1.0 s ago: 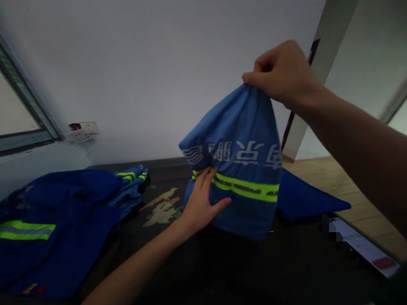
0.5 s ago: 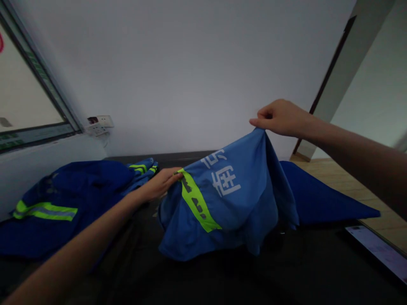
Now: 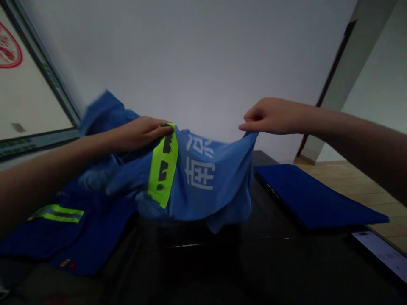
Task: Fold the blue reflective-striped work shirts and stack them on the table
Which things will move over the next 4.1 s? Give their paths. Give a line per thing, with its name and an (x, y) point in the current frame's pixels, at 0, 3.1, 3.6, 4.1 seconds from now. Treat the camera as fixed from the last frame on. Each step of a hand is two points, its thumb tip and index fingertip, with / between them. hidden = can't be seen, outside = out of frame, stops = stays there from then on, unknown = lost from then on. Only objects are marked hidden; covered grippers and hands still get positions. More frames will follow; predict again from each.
light blue reflective-striped work shirt: (181, 174) (103, 182) stops
dark blue reflective-striped work shirt: (315, 197) (305, 188) (246, 158) (243, 177)
left hand: (168, 114)/(160, 127) (129, 186)/(124, 177) (241, 201)/(229, 172) (221, 200)/(215, 182)
right hand: (238, 110)/(258, 118) (304, 175)/(313, 177) (267, 78)/(269, 82) (250, 103)/(256, 109)

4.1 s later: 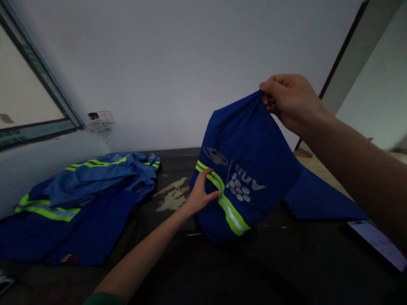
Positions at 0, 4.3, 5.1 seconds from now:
dark blue reflective-striped work shirt: (245, 169) (93, 166) (88, 165)
dark blue reflective-striped work shirt: (318, 199) (318, 199) (237, 166)
left hand: (222, 192)/(216, 174) (123, 177)/(117, 173) (218, 184)/(216, 169)
right hand: (256, 88)/(263, 95) (306, 184)/(311, 189) (275, 73)/(263, 92)

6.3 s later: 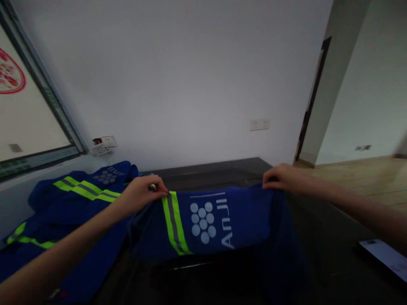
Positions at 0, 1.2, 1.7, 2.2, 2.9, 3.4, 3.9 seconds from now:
dark blue reflective-striped work shirt: (213, 222) (201, 254) hidden hidden (77, 210) (62, 227) (62, 227)
left hand: (166, 190)/(161, 192) (171, 260)/(171, 227) unknown
right hand: (260, 185)/(265, 187) (242, 238)/(235, 209) unknown

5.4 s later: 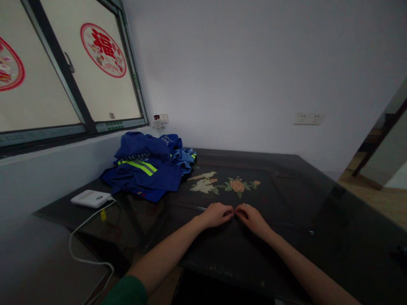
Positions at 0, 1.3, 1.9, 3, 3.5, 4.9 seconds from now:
dark blue reflective-striped work shirt: (148, 161) (148, 161) (147, 161) (230, 218) (226, 208) (348, 200)
left hand: (232, 216)/(232, 217) (194, 181)/(198, 175) (145, 178)/(148, 175) (194, 218)/(199, 218) (205, 215)/(213, 205) (264, 235)/(269, 212)
right hand: (238, 213)/(235, 216) (238, 216)/(234, 216) (237, 215)/(233, 216) (293, 233)/(283, 216) (268, 233)/(262, 227) (351, 35)/(333, 46)

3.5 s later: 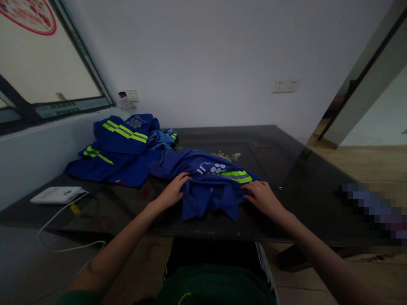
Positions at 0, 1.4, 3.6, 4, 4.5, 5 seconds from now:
dark blue reflective-striped work shirt: (207, 180) (392, 134) (211, 185) (216, 185) (212, 185) (213, 186)
left hand: (187, 190)/(195, 180) (237, 195)/(243, 175) (178, 105)/(175, 110) (195, 146)/(196, 144) (202, 147)/(206, 148) (205, 146)/(206, 142)
right hand: (245, 194)/(241, 191) outside unknown

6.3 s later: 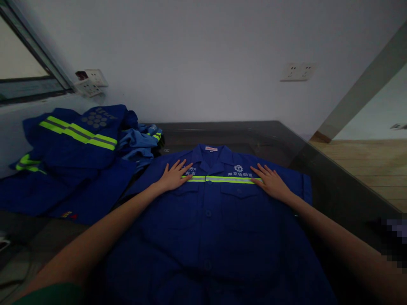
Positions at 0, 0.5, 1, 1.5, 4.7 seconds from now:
dark blue reflective-striped work shirt: (210, 216) (210, 216) (222, 213) (224, 233) (221, 237)
left hand: (190, 177)/(192, 165) (186, 164)/(189, 156) (144, 163)/(150, 159) (180, 197)/(185, 188) outside
right hand: (252, 179)/(251, 168) (257, 164)/(255, 156) (238, 181)/(235, 172) (236, 224)/(228, 205) (193, 175)/(196, 165)

